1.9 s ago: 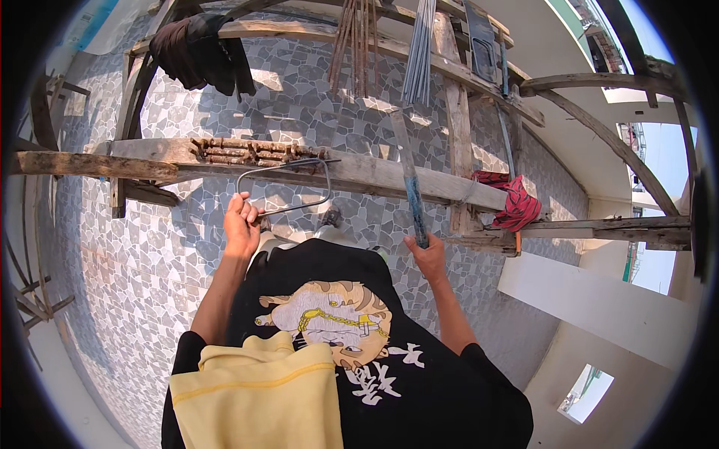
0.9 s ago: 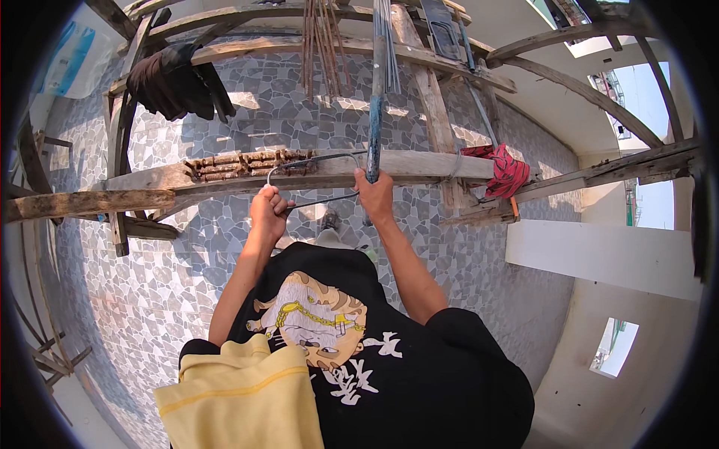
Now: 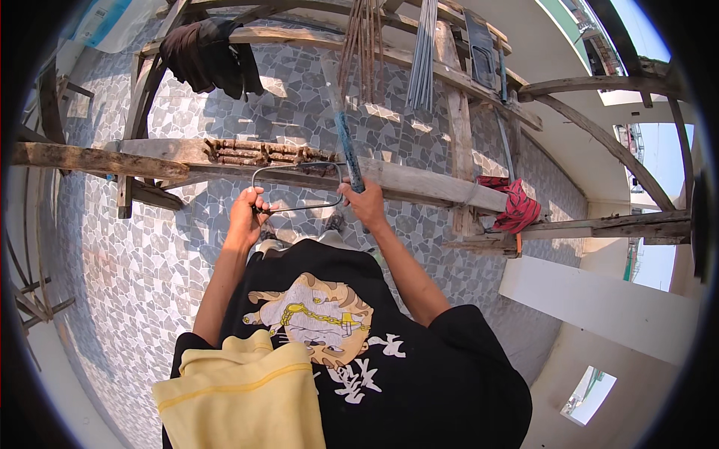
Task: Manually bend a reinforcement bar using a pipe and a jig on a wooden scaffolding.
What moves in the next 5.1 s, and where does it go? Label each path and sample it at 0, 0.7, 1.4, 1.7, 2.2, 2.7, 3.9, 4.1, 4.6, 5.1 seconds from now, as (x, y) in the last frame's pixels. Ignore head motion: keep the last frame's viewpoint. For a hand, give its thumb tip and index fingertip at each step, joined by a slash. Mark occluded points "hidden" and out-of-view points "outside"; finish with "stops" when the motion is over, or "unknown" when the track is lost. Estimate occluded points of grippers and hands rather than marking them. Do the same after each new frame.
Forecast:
blue-painted metal pipe: (347, 148) (400, 185) (411, 197) (430, 206) (417, 183) (409, 169) (405, 167) (405, 166) (406, 166) (410, 169)
left hand: (253, 187)/(261, 191) (257, 188)/(264, 179) (264, 186)/(270, 176) (255, 187)/(261, 176) (247, 186)/(252, 177) (246, 189)/(249, 178) (246, 186)/(251, 177) (245, 186)/(250, 177) (248, 187)/(251, 176) (253, 189)/(257, 177)
right hand: (342, 185)/(343, 183) (389, 224)/(393, 228) (404, 238)/(414, 241) (448, 235)/(456, 233) (443, 199)/(449, 191) (441, 179)/(446, 171) (430, 178)/(435, 167) (430, 179)/(435, 167) (432, 177)/(436, 166) (434, 183)/(439, 173)

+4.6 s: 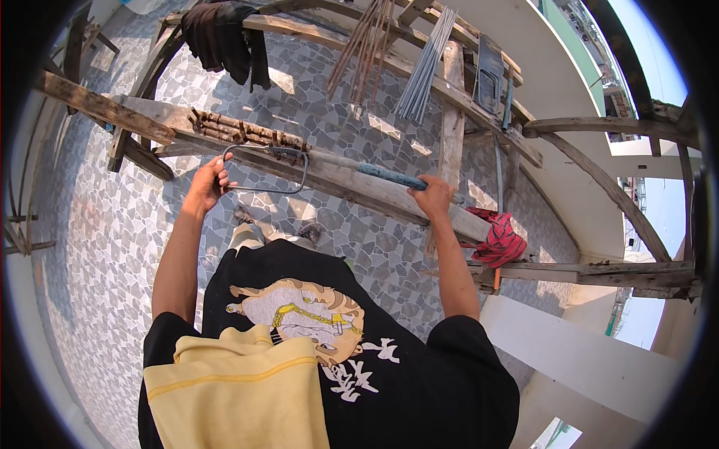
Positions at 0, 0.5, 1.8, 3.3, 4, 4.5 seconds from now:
bent rebar stirrup: (265, 169) (270, 170) (269, 172) (273, 160) (274, 162) (279, 162)
blue-painted metal pipe: (386, 175) (390, 180) (386, 182) (329, 240) (326, 247) (314, 251)
left hand: (224, 162)/(231, 154) (228, 166)/(236, 156) (226, 165)/(236, 156) (237, 156)/(250, 149) (235, 156)/(247, 151) (243, 156)/(253, 151)
right hand: (410, 191)/(418, 181) (412, 198)/(420, 189) (405, 200)/(414, 189) (325, 283)/(337, 287) (321, 286)/(336, 286) (308, 284)/(318, 291)

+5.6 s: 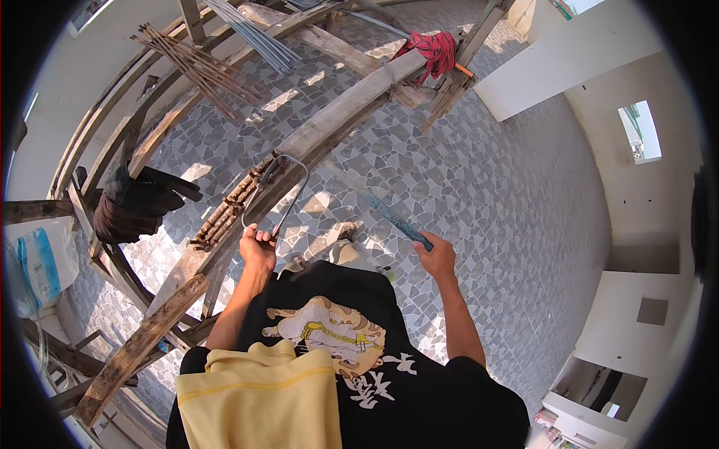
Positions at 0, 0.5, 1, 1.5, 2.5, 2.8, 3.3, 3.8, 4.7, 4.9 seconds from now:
bent rebar stirrup: (275, 196) (277, 196) (279, 193) (279, 195) (280, 193) (278, 194) (274, 182) (291, 174) (302, 153) (314, 167)
blue-painted metal pipe: (391, 217) (373, 210) (376, 214) (357, 206) (394, 228) (420, 181) (344, 54) (286, 83) (344, 50) (345, 49)
left hand: (252, 226)/(254, 225) (253, 226)/(255, 224) (256, 225)/(257, 223) (255, 225)/(257, 224) (256, 219)/(259, 222) (249, 226)/(256, 227) (236, 228)/(250, 226) (248, 214)/(257, 203) (301, 166)/(294, 153) (303, 175)/(301, 171)
right hand: (417, 244)/(423, 235) (404, 234)/(410, 223) (406, 239)/(411, 230) (390, 229)/(397, 226) (419, 255)/(424, 252) (426, 216)/(429, 223) (348, 84)/(353, 89) (317, 124)/(308, 127) (355, 68)/(360, 71) (357, 67)/(360, 67)

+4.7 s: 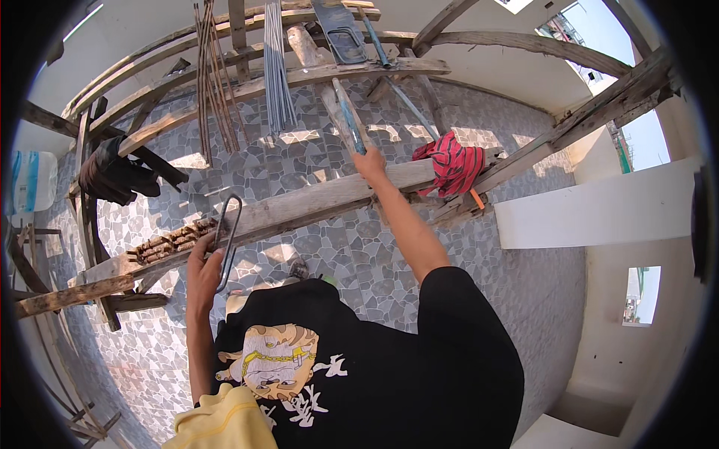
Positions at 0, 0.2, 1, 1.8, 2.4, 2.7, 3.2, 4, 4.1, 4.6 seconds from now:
bent rebar stirrup: (227, 241) (235, 257) (228, 229) (266, 242) (250, 241) (252, 277) (250, 262) (255, 244) stops
left hand: (219, 254)/(221, 237) (219, 263)/(223, 255) (198, 242)/(206, 226) (251, 262)/(254, 251) (243, 270)/(241, 253) (218, 268)/(224, 250) (230, 276)/(237, 264) (244, 261)/(248, 252) (244, 262)/(248, 254) (250, 261)/(253, 253)
right hand: (354, 155)/(360, 159) (358, 152)/(364, 153) (298, 196)/(287, 201) (290, 255)/(286, 253) (281, 267)/(278, 251) (273, 271)/(264, 256) (266, 257)/(259, 250) (268, 231)/(265, 224) (269, 233)/(265, 223) (285, 229)/(278, 236)

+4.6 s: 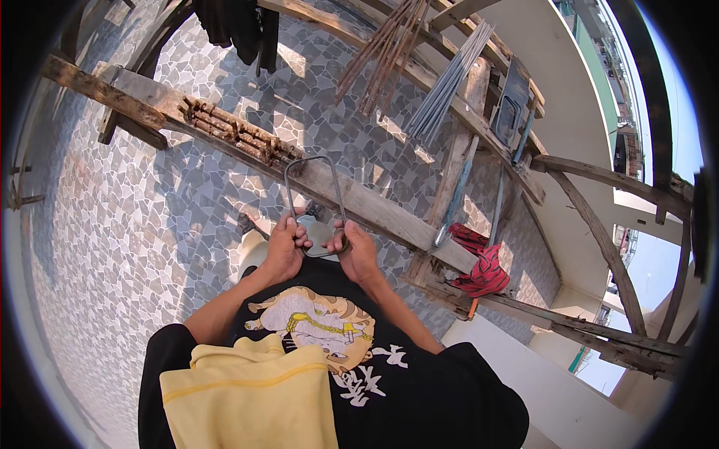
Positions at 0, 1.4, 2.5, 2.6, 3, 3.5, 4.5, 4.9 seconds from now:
bent rebar stirrup: (317, 205) (321, 200) (301, 207) (302, 207) (320, 194) (337, 154) stops
left hand: (294, 217)/(302, 211) (313, 205)/(307, 231) (276, 208)/(287, 219) (277, 209)/(287, 218) (312, 212)/(320, 220) (348, 170)/(359, 171) (343, 165)/(351, 167) (347, 164)/(351, 164)
right hand: (350, 221)/(337, 220) (359, 214)/(355, 218) (331, 220)/(326, 218) (331, 220)/(326, 218) (357, 186)/(350, 186) (359, 125)/(354, 132) (355, 123)/(352, 126) (354, 120)/(349, 123)

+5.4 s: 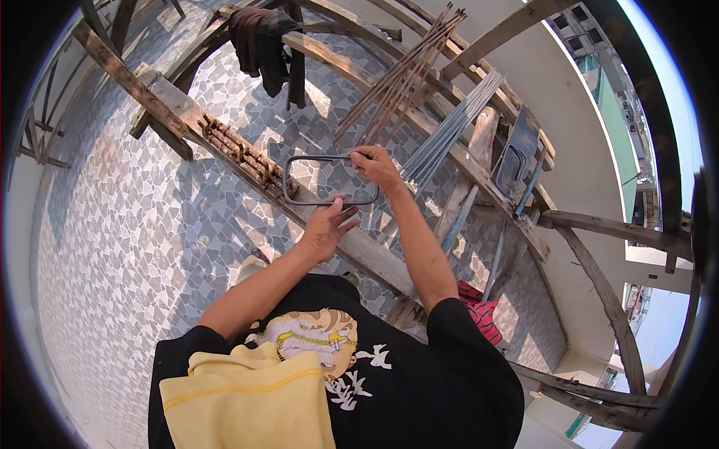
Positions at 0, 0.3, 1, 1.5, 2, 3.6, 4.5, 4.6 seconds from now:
bent rebar stirrup: (330, 181) (317, 186) (312, 208) (315, 168) (307, 166) (296, 171) (516, 191) (517, 172)
left hand: (335, 199)/(339, 197) (261, 189)/(277, 193) (267, 208)/(276, 217) (297, 204)/(311, 208) (303, 200)/(317, 203) (237, 133)/(255, 126) (291, 187)/(302, 183) (296, 181)/(305, 175)
right hand: (353, 155)/(347, 157) (344, 157)/(337, 162) (357, 186)/(355, 178) (316, 128)/(312, 127) (293, 129)/(291, 129) (350, 182)/(353, 176) (512, 210)/(505, 206) (526, 189)/(519, 187)

